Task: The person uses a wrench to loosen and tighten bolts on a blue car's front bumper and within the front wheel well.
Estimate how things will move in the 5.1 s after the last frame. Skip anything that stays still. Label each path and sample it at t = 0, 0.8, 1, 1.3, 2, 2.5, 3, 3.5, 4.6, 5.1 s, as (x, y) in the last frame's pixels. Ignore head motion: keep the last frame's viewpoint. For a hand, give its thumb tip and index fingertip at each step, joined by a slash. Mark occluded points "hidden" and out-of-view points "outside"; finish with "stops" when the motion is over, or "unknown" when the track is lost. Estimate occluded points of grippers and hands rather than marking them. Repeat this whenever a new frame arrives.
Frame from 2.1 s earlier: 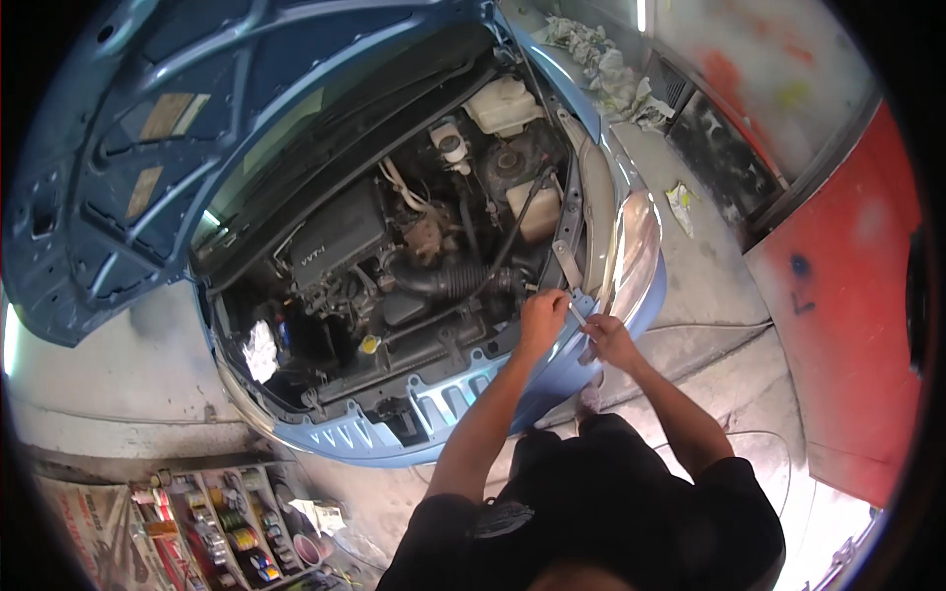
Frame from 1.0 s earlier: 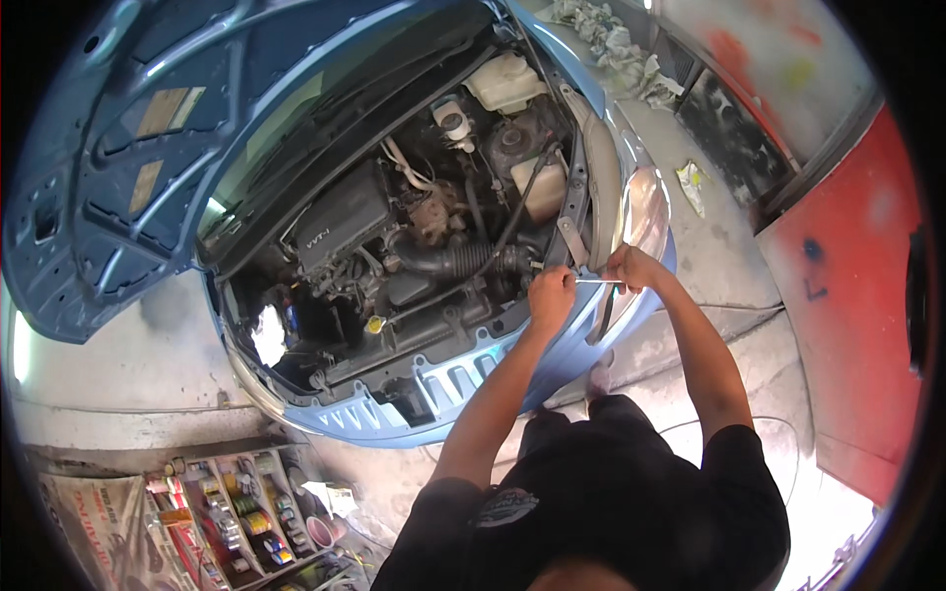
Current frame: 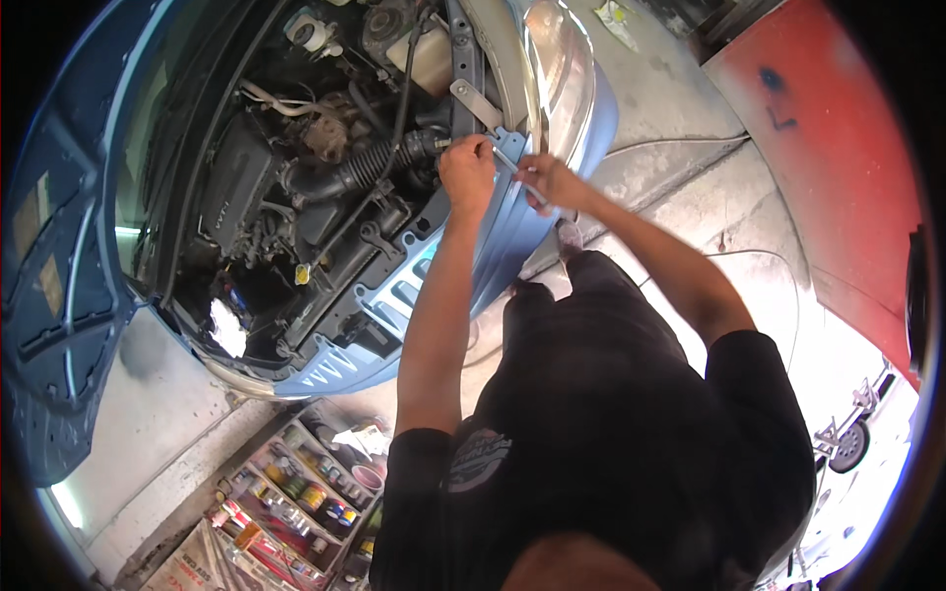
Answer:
small silver wrench: (513, 168) (508, 161) (506, 161) (513, 143) (506, 157) (514, 141) (508, 161) (548, 156) (601, 191) (572, 205)
left hand: (486, 143)/(484, 144) (485, 143)/(484, 143) (484, 146)/(484, 146) (483, 144)/(482, 145) (483, 144)/(483, 145) (486, 145)/(484, 145) (485, 140)/(484, 141) (405, 579)/(416, 575) (525, 384)/(525, 387) (618, 429)/(620, 427)
right hand: (518, 176)/(517, 180) (518, 171)/(517, 182) (521, 173)/(520, 179) (534, 138)/(539, 145) (522, 165)/(526, 170) (529, 138)/(542, 143) (519, 169)/(522, 176) (553, 175)/(556, 178) (577, 196)/(572, 183) (564, 221)/(550, 200)

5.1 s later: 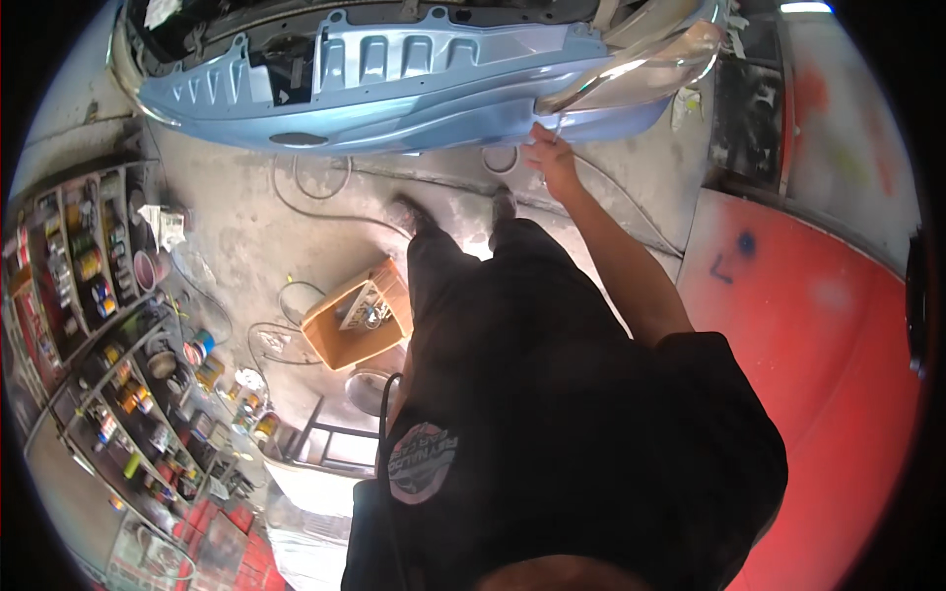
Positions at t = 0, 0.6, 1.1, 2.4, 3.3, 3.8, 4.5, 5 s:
small silver wrench: (553, 142) (557, 132) (511, 168) (374, 261) (428, 317) (506, 316) (579, 328) (670, 269)
left hand: (413, 366)/(414, 366) (422, 336)/(424, 337) (359, 265)/(364, 266) (202, 120)/(223, 117) (304, 216)/(307, 213) (431, 153)/(434, 154) (477, 166)/(477, 173) (657, 111)/(650, 110)
right hand: (536, 145)/(538, 123) (544, 140)/(543, 135) (502, 182)/(496, 175) (367, 268)/(366, 266) (428, 320)/(428, 310) (498, 317)/(494, 305) (578, 331)/(574, 321) (668, 273)/(667, 266)

